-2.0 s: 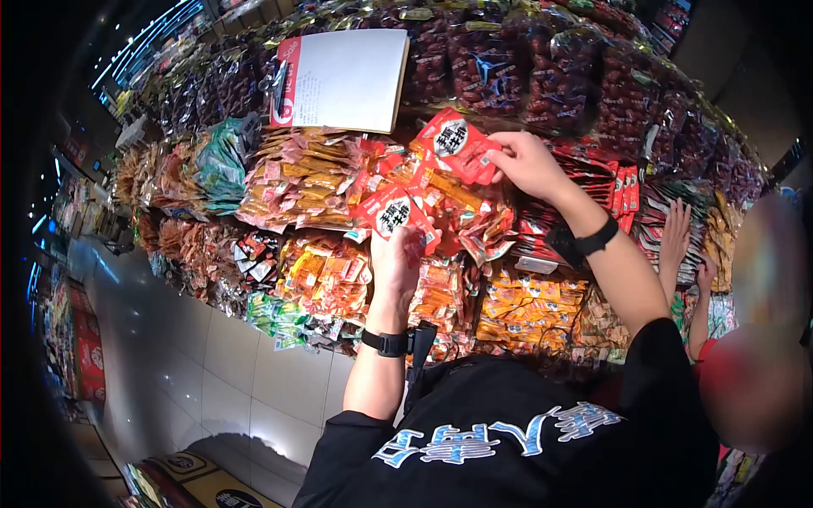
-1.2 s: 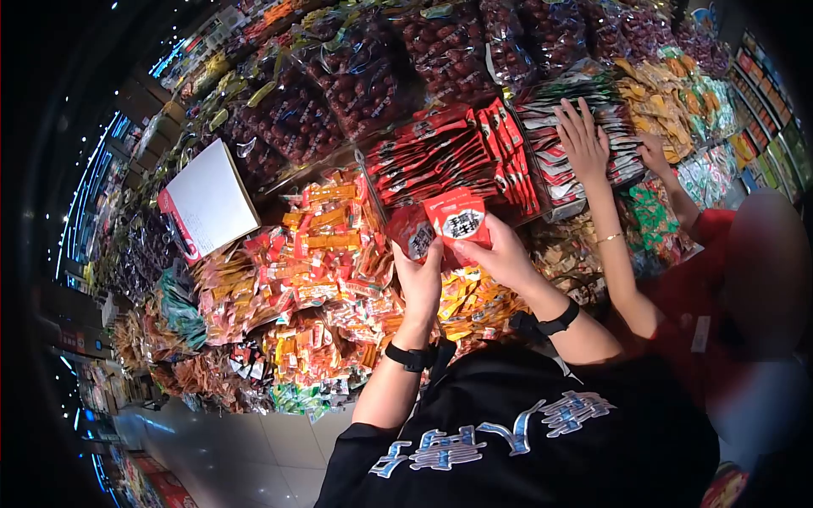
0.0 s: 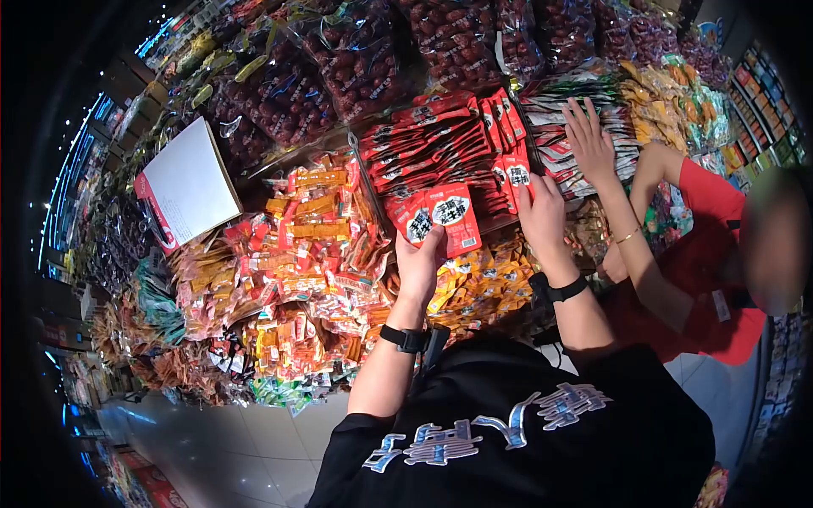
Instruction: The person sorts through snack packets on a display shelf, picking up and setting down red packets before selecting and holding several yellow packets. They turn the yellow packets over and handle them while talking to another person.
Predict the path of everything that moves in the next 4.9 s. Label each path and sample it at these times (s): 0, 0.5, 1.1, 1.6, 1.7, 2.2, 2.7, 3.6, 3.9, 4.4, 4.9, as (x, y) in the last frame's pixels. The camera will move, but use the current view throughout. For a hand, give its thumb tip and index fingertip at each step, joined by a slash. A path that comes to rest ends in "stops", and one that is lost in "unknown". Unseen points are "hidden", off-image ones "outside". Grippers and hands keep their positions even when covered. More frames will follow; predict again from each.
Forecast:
red snack packet: (453, 217) (454, 218) (451, 204) (446, 200) (448, 203) (447, 201) (447, 205) (437, 216) (438, 215) (438, 212) (481, 194)
left hand: (438, 226)/(425, 212) (439, 226)/(426, 212) (441, 220)/(430, 207) (437, 212)/(422, 195) (437, 214)/(424, 199) (438, 213)/(425, 196) (438, 216)/(426, 200) (421, 211)/(423, 195) stops
right hand: (525, 186)/(529, 180) (508, 178)/(511, 178) (521, 181)/(521, 177) (536, 168)/(537, 165) (536, 167)/(536, 163) (519, 178)/(519, 174) (517, 173)/(517, 167) (503, 125)/(508, 129) (497, 129)/(503, 132) (444, 217)/(446, 208) (479, 193)/(482, 183)

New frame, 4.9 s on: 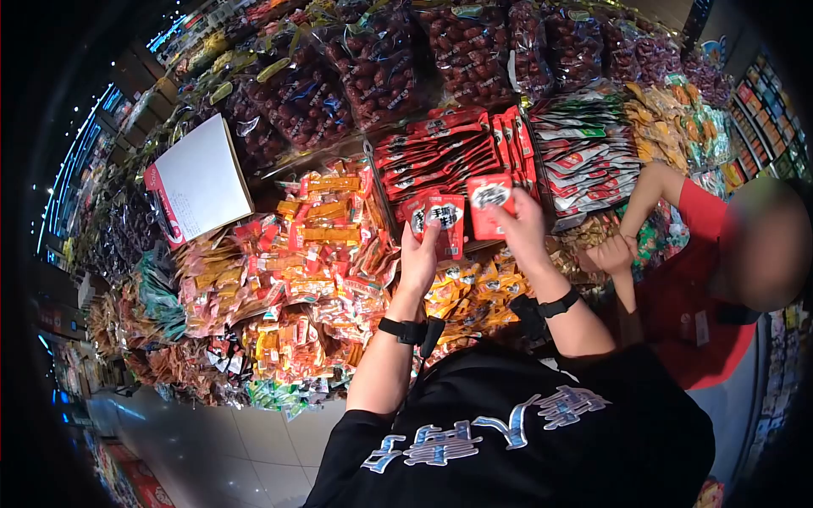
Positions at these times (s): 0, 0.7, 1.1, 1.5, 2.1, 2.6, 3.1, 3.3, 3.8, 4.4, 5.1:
red snack packet: (490, 206) (524, 194) (525, 192) (522, 199) (508, 193) (504, 169) (514, 138) (510, 136) (510, 132) (514, 141) hidden
bunch of red snack packets: (437, 222) (441, 222) (441, 222) (442, 222) (445, 222) (439, 224) (439, 223) (441, 224) (440, 224) (465, 203) (502, 129)
left hand: (434, 221)/(432, 210) (442, 220)/(442, 208) (441, 219)/(441, 207) (442, 218)/(443, 208) (446, 218)/(444, 208) (429, 214)/(446, 211) (432, 214)/(448, 211) (432, 214)/(448, 211) (433, 213)/(449, 212) (433, 214)/(442, 224) (447, 219)/(453, 220)
right hand: (489, 205)/(491, 196) (534, 192)/(535, 184) (528, 179)/(531, 175) (532, 192)/(531, 188) (509, 197)/(513, 180) (512, 178)/(514, 172) (523, 143)/(529, 148) (515, 140)/(521, 145) (508, 148)/(508, 145) (471, 204)/(475, 194) (508, 141)/(517, 120)

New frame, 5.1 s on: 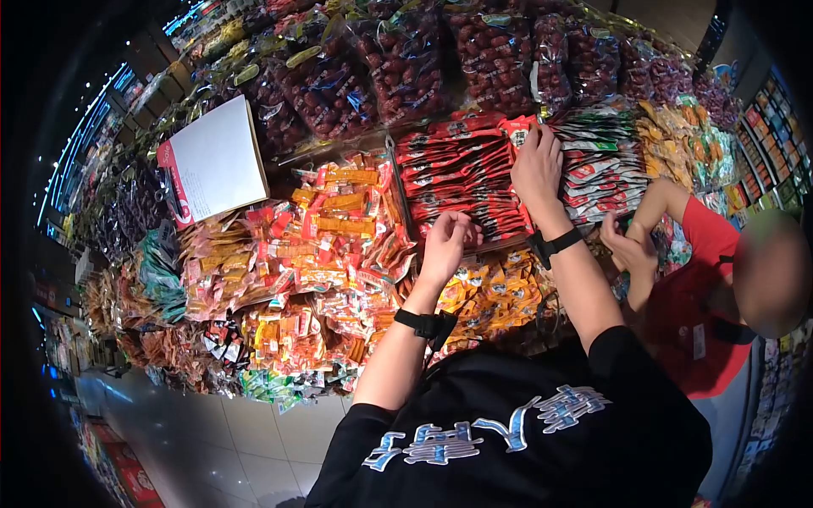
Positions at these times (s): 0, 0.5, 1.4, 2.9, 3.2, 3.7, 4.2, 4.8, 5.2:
left hand: (463, 219)/(469, 220) (466, 220)/(470, 220) (473, 219)/(439, 186) (425, 353)/(423, 340) (416, 395)/(411, 379) (392, 436)/(396, 424) (409, 414)/(410, 406) (466, 379)/(467, 369) (428, 407)/(429, 397)
right hand: (527, 148)/(536, 129) (518, 144)/(525, 123) (490, 163)/(520, 129) (538, 262)/(534, 267) (558, 307)/(550, 307) (493, 362)/(493, 353) (484, 397)/(475, 388) unknown

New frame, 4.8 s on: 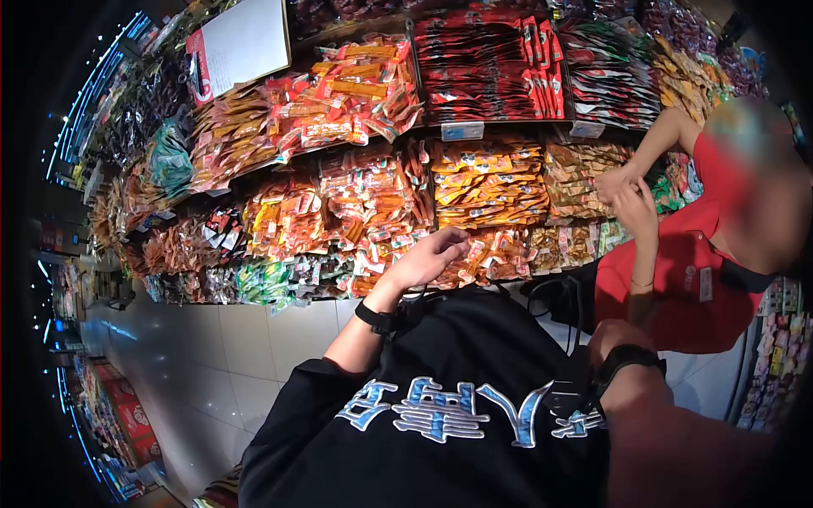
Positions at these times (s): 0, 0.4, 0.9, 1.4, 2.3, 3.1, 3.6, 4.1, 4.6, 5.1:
left hand: (463, 247)/(465, 241) (417, 274)/(421, 266) (401, 278)/(404, 270) (439, 247)/(440, 243) (436, 224)/(436, 219) (458, 171)/(468, 162) (446, 181)/(453, 170) (449, 180)/(454, 167) (447, 180)/(450, 164) (462, 190)/(459, 166)

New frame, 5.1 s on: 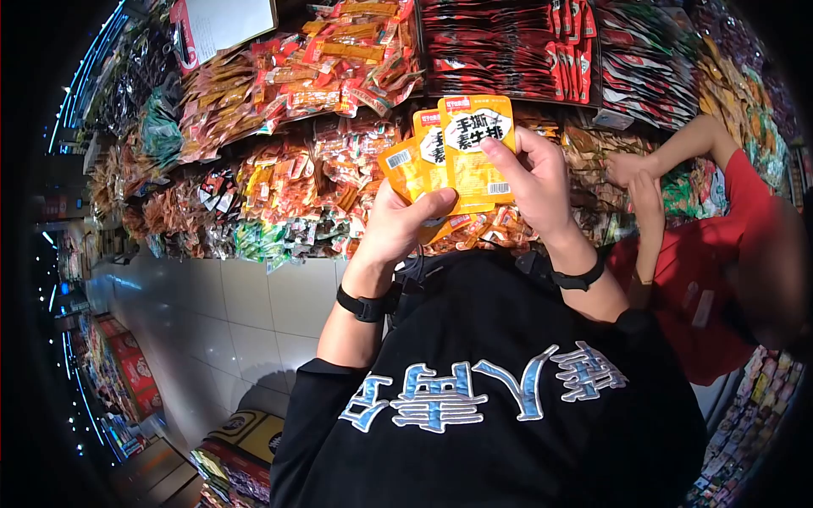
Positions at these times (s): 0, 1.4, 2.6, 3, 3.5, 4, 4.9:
bunch of yellow snack packets: (460, 155) (482, 150) (468, 162) (474, 153) (480, 138) (471, 148) (370, 185)
left hand: (450, 192)/(452, 159) (417, 167)/(436, 137) (428, 194)/(432, 143) (449, 182)/(438, 141) (455, 182)/(446, 128) (448, 181)/(442, 128) (365, 197)/(363, 185)
right hand: (487, 145)/(486, 156) (514, 113)/(493, 98) (493, 117)/(476, 110) (491, 111)/(478, 91) (497, 113)/(500, 87) (493, 117)/(492, 95) (467, 174)/(469, 160)

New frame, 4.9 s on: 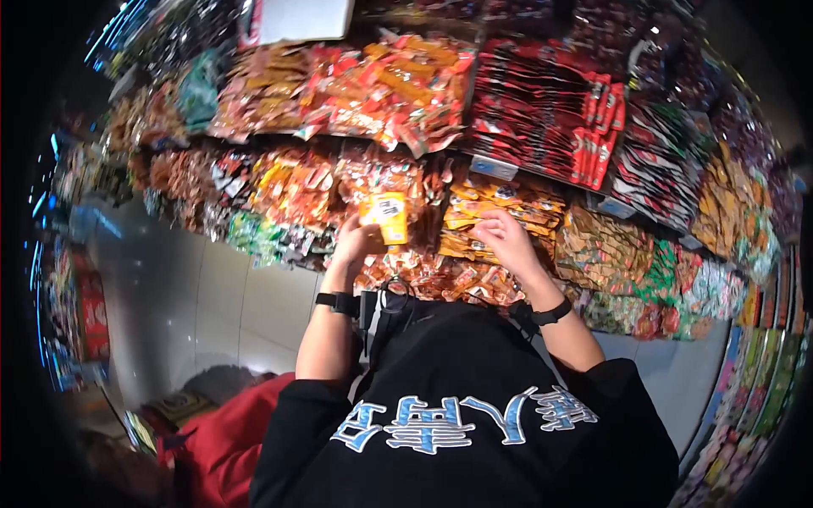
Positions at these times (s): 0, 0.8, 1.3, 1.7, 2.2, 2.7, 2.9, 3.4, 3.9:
bunch of yellow snack packets: (387, 217) (368, 200) stops
bunch of yellow snack packets: hidden hidden hidden hidden hidden (513, 214) (499, 209) (455, 197) (447, 200)
yellow snack packet: hidden hidden hidden hidden hidden (537, 243) (527, 238) (521, 218) (559, 207)
left hand: (376, 226)/(377, 215) (359, 211)/(340, 204) (381, 235)/(373, 223) (403, 236)/(399, 227) (441, 231)/(441, 224) (502, 219)/(515, 214) (501, 216)/(511, 212) (456, 207)/(460, 196) (440, 208)/(442, 197)
right hand: (476, 231)/(481, 219) (537, 197)/(543, 179) (541, 202)/(542, 193) (545, 199)/(544, 194) (559, 214)/(557, 201) (550, 230)/(544, 229) (538, 221)/(534, 219) (533, 200)/(529, 203) (576, 195)/(569, 193)

